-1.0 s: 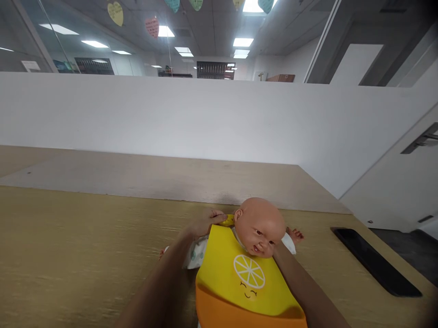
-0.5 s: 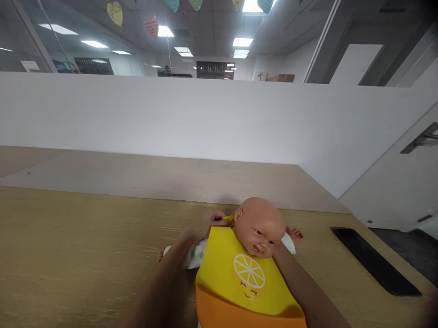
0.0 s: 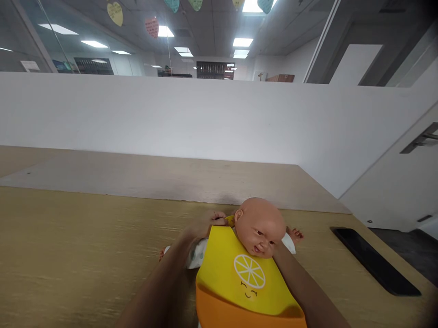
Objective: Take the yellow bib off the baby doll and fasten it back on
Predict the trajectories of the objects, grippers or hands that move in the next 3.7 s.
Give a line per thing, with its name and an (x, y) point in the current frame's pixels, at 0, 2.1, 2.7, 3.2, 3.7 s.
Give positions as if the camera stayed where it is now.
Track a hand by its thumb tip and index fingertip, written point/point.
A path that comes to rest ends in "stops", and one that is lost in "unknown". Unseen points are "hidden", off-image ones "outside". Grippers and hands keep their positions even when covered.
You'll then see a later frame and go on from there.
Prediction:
baby doll: (252, 255) (250, 254) (241, 248) (238, 246) (235, 244)
right hand: (282, 231)/(277, 235) (267, 223)/(269, 233) unknown

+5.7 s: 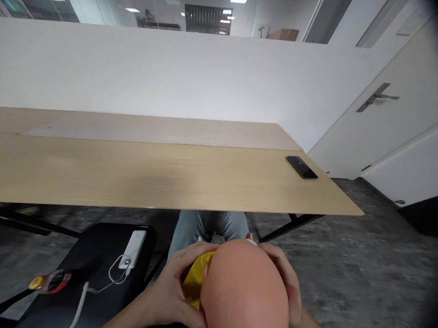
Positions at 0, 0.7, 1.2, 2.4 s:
baby doll: (241, 287) (243, 318) stops
yellow bib with orange pocket: (195, 282) (201, 303) (202, 304) (203, 294)
left hand: outside/(213, 247) (215, 284)/(224, 258) (225, 263)/(220, 251) (220, 267)/(221, 271)
right hand: (269, 276)/(254, 252) (228, 261)/(232, 262) (220, 280)/(228, 266) (226, 246)/(231, 255)

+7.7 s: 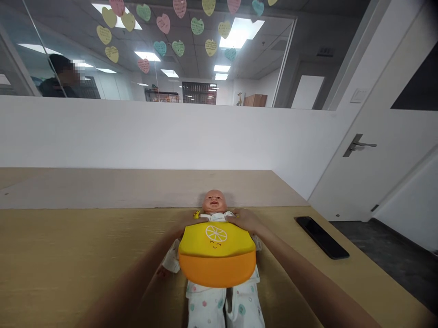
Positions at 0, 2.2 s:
right hand: (228, 218)/(229, 218) (248, 227)/(246, 230)

